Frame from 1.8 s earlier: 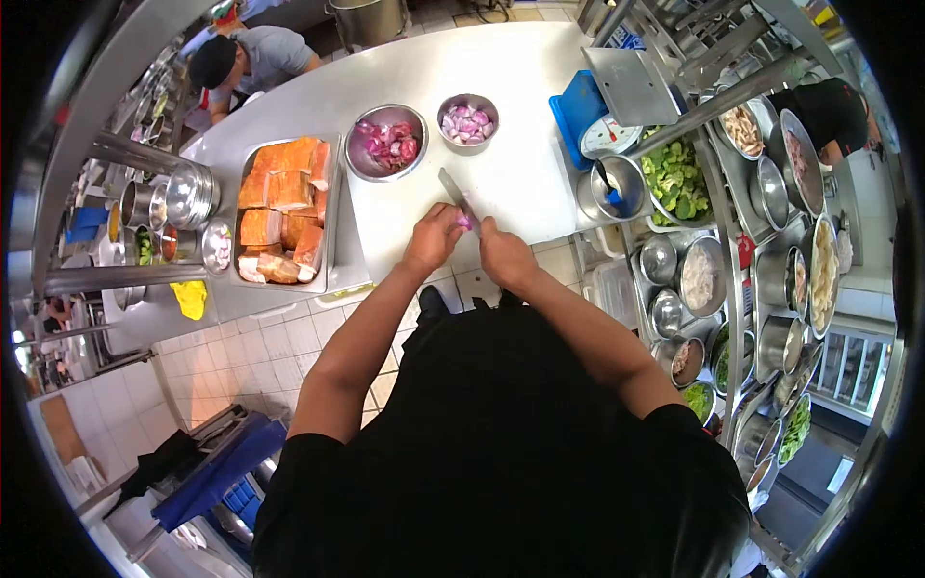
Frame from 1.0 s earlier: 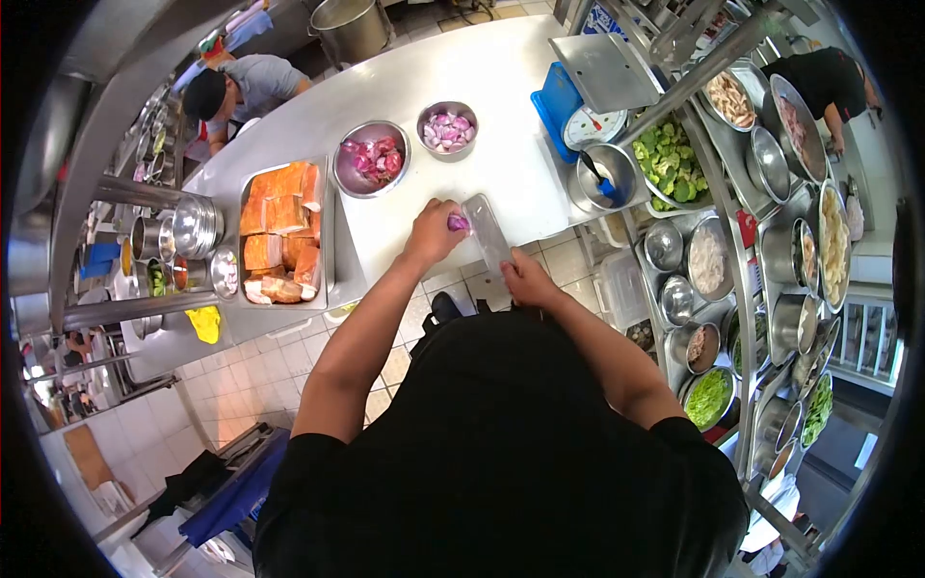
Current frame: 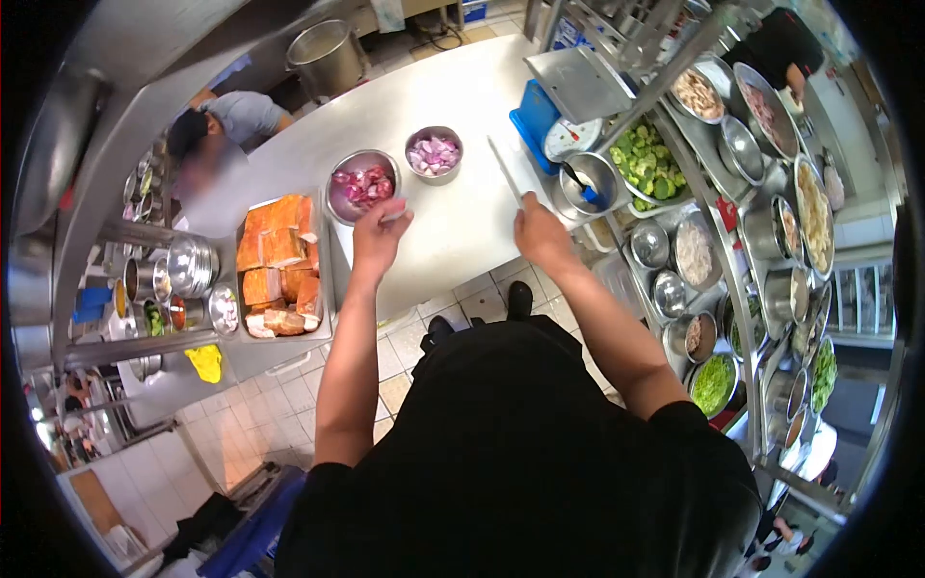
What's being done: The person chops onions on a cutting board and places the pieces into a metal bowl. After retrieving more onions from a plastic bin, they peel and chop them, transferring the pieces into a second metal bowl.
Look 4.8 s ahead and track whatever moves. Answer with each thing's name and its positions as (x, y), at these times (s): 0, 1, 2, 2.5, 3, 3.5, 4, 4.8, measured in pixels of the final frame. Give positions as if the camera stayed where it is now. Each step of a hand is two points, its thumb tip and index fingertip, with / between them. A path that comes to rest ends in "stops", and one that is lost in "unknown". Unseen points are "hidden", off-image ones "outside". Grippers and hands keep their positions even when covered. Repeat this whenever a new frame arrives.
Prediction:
left hand: (409, 210)/(402, 198) (516, 362)/(513, 353) (627, 299)/(623, 296) (640, 310)/(639, 307) stops
right hand: (522, 209)/(526, 199) (604, 358)/(603, 359) (643, 325)/(638, 327) (632, 315)/(631, 312) (603, 272)/(607, 261) (613, 279)/(619, 279) (605, 275)/(609, 269) (616, 286)/(619, 285)

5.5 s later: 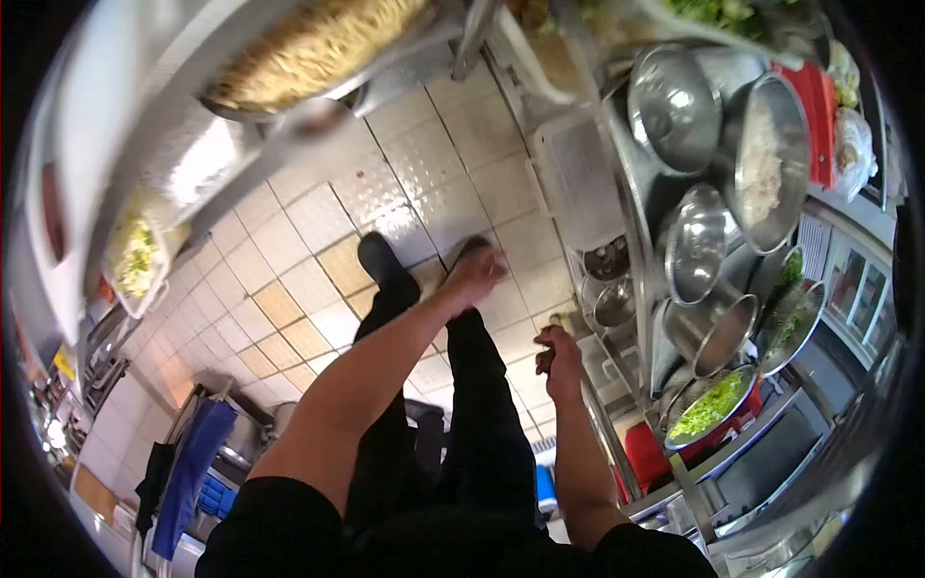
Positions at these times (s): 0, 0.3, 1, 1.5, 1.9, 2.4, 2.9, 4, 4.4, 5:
small red onion: hidden hidden (49, 370) hidden (29, 282) (35, 276) (38, 267) (39, 269) (40, 272) hidden
left hand: (505, 266)/(503, 251) (465, 459)/(458, 434) (47, 370)/(37, 338) unknown
right hand: (553, 330)/(543, 330) (460, 416)/(456, 428) unknown

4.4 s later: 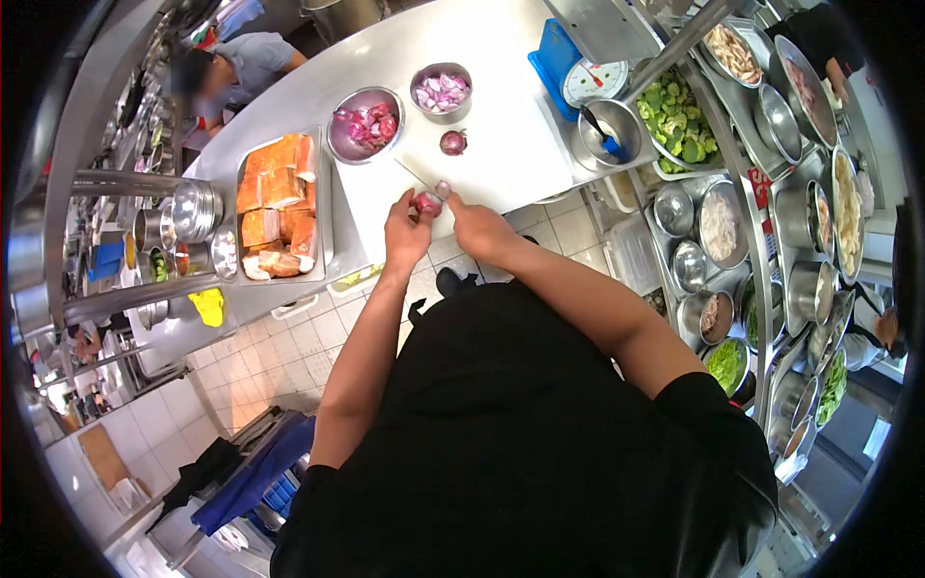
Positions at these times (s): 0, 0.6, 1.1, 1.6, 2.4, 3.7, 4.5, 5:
cleaver with red handle: (421, 178) (432, 173) (448, 191) (446, 202) (433, 198) (422, 180) (509, 134) (509, 134)
small red onion: (426, 205) (408, 202) (413, 198) (414, 197) (417, 200) (376, 215) (377, 239) (367, 253)
bunch of onion trimmings: hidden (446, 191) (453, 179) (453, 179) (453, 179) (453, 179) (453, 179) (423, 181)
left hand: (432, 204)/(417, 191) (424, 206)/(410, 184) (428, 202)/(410, 184) (425, 198)/(409, 186) (425, 199)/(412, 189) (360, 214)/(370, 202) (362, 234)/(376, 225) (350, 247)/(364, 235)
right hand: (463, 216)/(452, 183) (470, 207)/(466, 193) (487, 220)/(490, 211) (489, 231)/(488, 222) (476, 230)/(473, 217) (460, 209)/(462, 198) (459, 204)/(463, 163) (409, 182)/(405, 177)

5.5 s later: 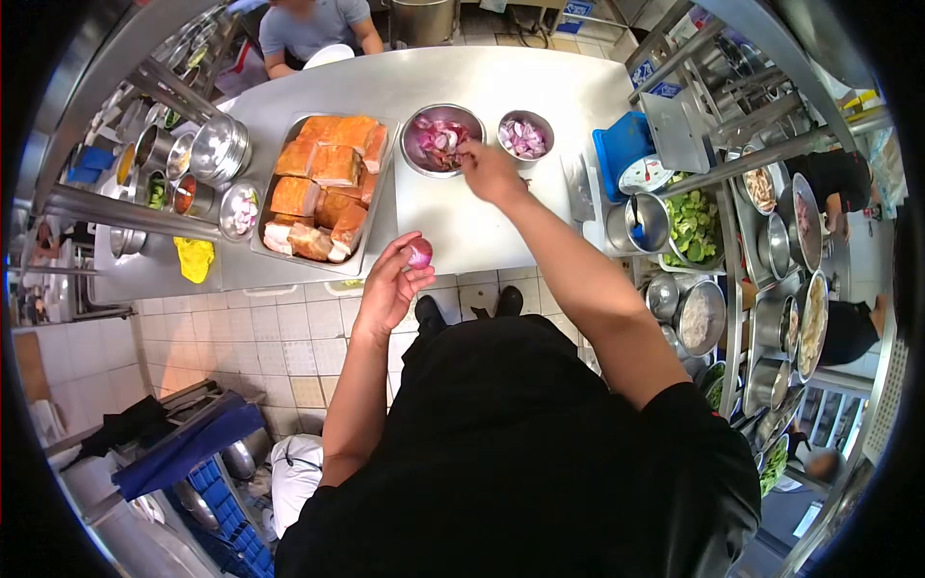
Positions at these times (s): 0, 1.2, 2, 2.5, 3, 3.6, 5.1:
small red onion: (419, 253) (473, 233) (483, 241) (467, 238) (471, 248) (481, 251) (482, 240)
metal bowl of onion peels: (442, 140) (444, 163) stops
left hand: (407, 246)/(418, 231) (470, 247)/(472, 219) (478, 253)/(483, 228) (469, 249)/(466, 226) (474, 256)/(466, 233) (483, 262)/(483, 241) (481, 256)/(477, 222)
right hand: (463, 153)/(461, 142) (479, 246)/(474, 209) (493, 250)/(478, 215) (480, 246)/(490, 236) (482, 252)/(493, 247) (491, 259)/(505, 258) (522, 239)/(520, 237)

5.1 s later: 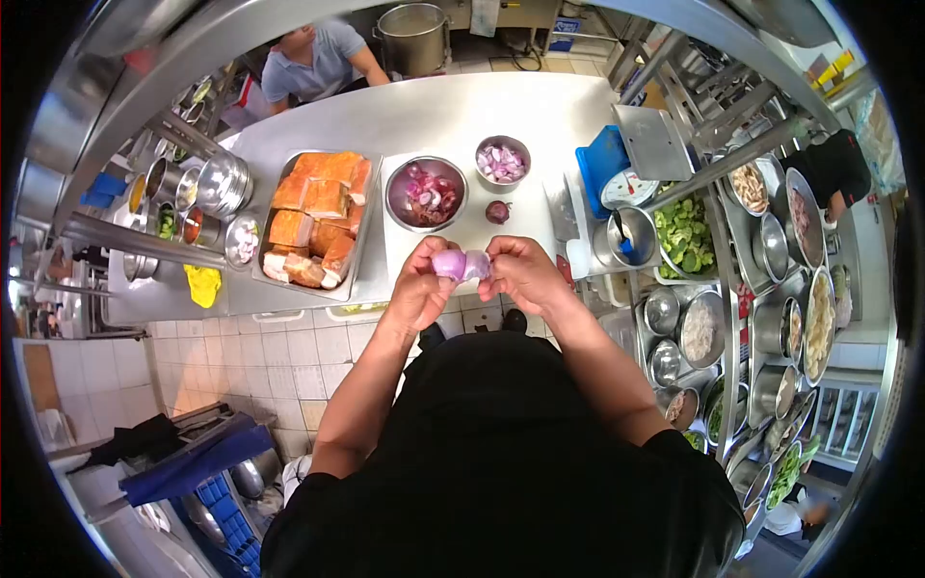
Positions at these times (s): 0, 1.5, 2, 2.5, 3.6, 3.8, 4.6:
small red onion: (449, 264) (413, 241) (440, 267) (442, 272) (364, 261) (351, 261) (389, 274)
pale purple onion skin: (477, 266) hidden hidden hidden (437, 201) stops
left hand: (447, 279)/(443, 247) (414, 252)/(409, 223) (434, 277)/(438, 254) (436, 285)/(434, 258) (357, 270)/(363, 241) (344, 269)/(351, 236) (388, 285)/(386, 255)
right hand: (489, 262)/(487, 259) (427, 238)/(420, 221) (444, 268)/(436, 252) (456, 265)/(446, 260) (441, 192)/(441, 183) (438, 211)/(436, 200) (441, 201)/(445, 192)

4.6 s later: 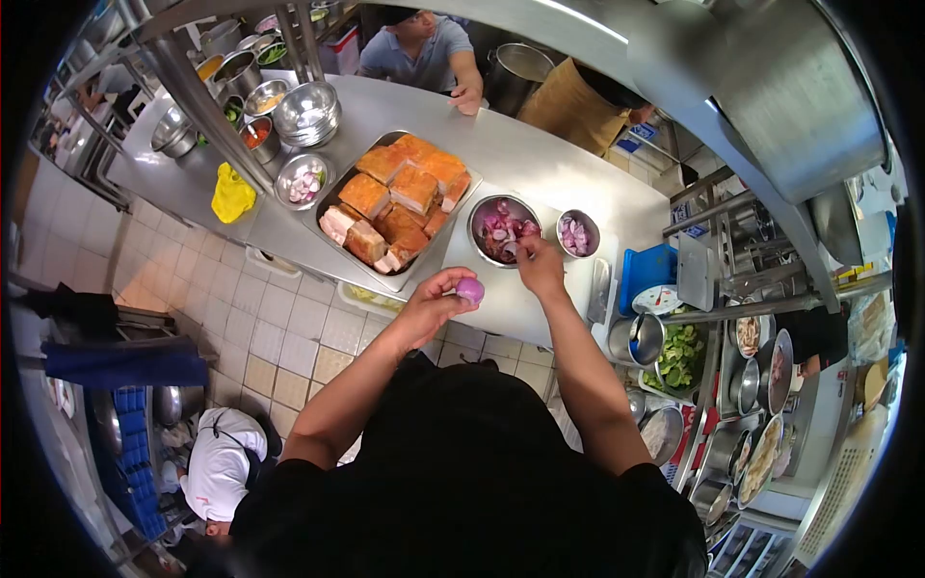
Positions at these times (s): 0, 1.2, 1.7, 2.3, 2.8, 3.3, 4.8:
cleaver with red handle: (598, 295) (598, 295) (598, 295) (601, 295) (588, 328) (585, 398) (580, 426)
small red onion: (470, 290) (496, 320) (515, 288) (525, 298) stops
left hand: (463, 299)/(472, 271) (496, 309)/(506, 297) (522, 291)/(522, 273) (529, 300)/(523, 288) (507, 301)/(504, 293) (505, 296)/(503, 289) (511, 309)/(529, 280)
right hand: (521, 245)/(526, 239) (555, 292)/(562, 275) (585, 341)/(592, 334) (583, 328)/(598, 318) (587, 345)/(583, 355) (584, 416)/(585, 419) (571, 447)/(576, 441)

